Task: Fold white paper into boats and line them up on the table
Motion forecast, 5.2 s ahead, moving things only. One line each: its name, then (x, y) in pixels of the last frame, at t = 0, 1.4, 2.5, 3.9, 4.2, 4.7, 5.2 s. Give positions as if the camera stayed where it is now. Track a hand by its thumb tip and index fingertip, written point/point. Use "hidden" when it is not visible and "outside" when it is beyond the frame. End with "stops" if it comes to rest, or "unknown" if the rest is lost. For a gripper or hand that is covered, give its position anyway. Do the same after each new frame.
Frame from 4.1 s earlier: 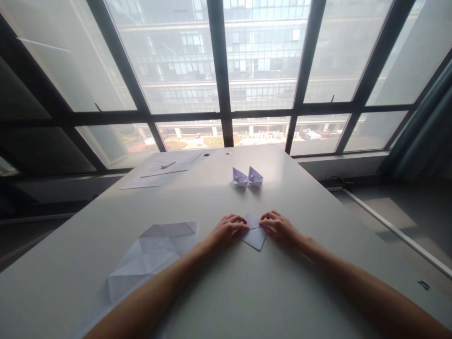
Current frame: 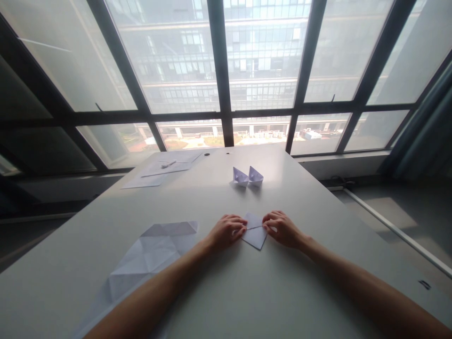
left hand: (245, 229)/(249, 230) (244, 230)/(248, 233) (243, 232)/(247, 232) (246, 231)/(250, 231) (245, 229)/(244, 234) (243, 226)/(240, 236) (245, 237)/(248, 228)

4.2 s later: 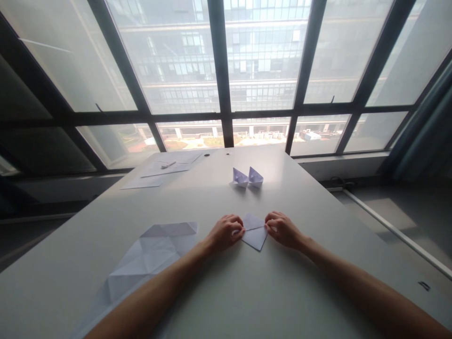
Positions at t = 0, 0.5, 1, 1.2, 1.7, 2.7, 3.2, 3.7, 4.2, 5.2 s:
left hand: (245, 230)/(244, 235) (243, 227)/(240, 237) (245, 238)/(248, 229) (246, 239)/(248, 231) (247, 242)/(249, 227) (248, 234)/(251, 229) (247, 228)/(252, 225) (248, 235)/(253, 234) (248, 234)/(255, 232) (247, 238)/(256, 230)
right hand: (266, 225)/(269, 234) (267, 225)/(269, 234) (266, 228)/(261, 227) (263, 234)/(259, 227) (262, 238)/(257, 226) (262, 229)/(261, 231) (263, 227)/(258, 228) (262, 234)/(261, 237) (260, 236)/(254, 235) (261, 234)/(253, 233)

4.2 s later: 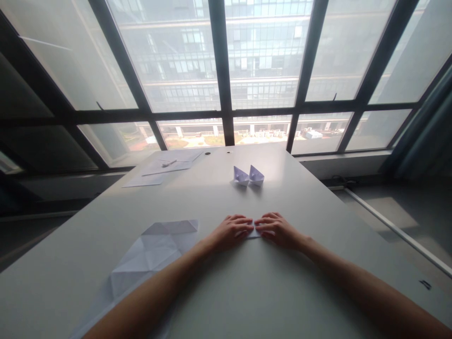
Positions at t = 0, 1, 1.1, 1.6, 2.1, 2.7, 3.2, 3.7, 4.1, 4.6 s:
left hand: (248, 232)/(255, 230) (247, 236)/(256, 228) (248, 235)/(256, 229) (248, 235)/(256, 228) (247, 235)/(255, 229) (248, 236)/(251, 231) (249, 238)/(248, 231) (246, 230)/(251, 214) (246, 226)/(251, 225) (251, 236)/(252, 232)
right hand: (261, 234)/(254, 233) (261, 232)/(253, 231) (261, 232)/(254, 231) (261, 232)/(254, 231) (261, 232)/(254, 231) (262, 235)/(254, 230) (262, 236)/(253, 227) (262, 228)/(259, 216) (263, 228)/(261, 229) (260, 239)/(255, 240)

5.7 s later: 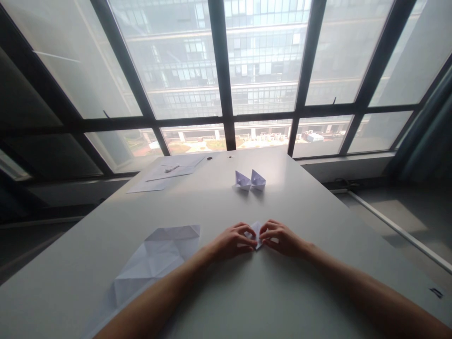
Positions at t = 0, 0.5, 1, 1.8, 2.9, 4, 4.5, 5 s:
white folded paper boat: (257, 234) (257, 234) (259, 232) (245, 224) (240, 215) (239, 220) (244, 226) (245, 225)
left hand: (254, 251)/(260, 248) (253, 250)/(260, 247) (253, 249)/(262, 247) (243, 221)/(242, 226) (229, 210)/(231, 212) (235, 215)/(230, 209) (240, 220)/(242, 215) (239, 217)/(238, 210)
right hand: (264, 243)/(259, 243) (264, 237)/(258, 229) (262, 239)/(258, 223) (246, 226)/(246, 224) (253, 209)/(254, 214) (248, 221)/(247, 222) (245, 224)/(246, 229) (245, 222)/(249, 228)

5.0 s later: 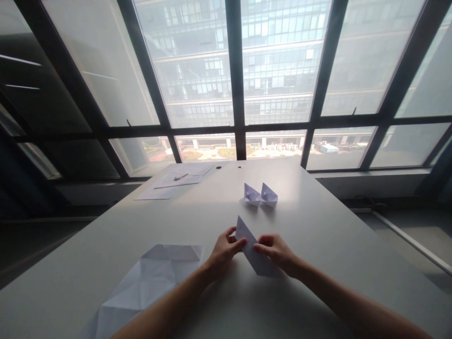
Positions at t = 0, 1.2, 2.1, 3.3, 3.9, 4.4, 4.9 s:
left hand: (247, 239)/(246, 228) (251, 243)/(252, 239) (253, 245)/(257, 240) (255, 249)/(255, 240) (248, 251)/(253, 238) (251, 243)/(253, 238) (246, 243)/(247, 234)
right hand: (253, 245)/(258, 253) (254, 243)/(258, 243) (260, 241)/(265, 243) (258, 246)/(256, 242) (260, 250)/(255, 241) (259, 241)/(255, 236) (262, 243)/(260, 238)

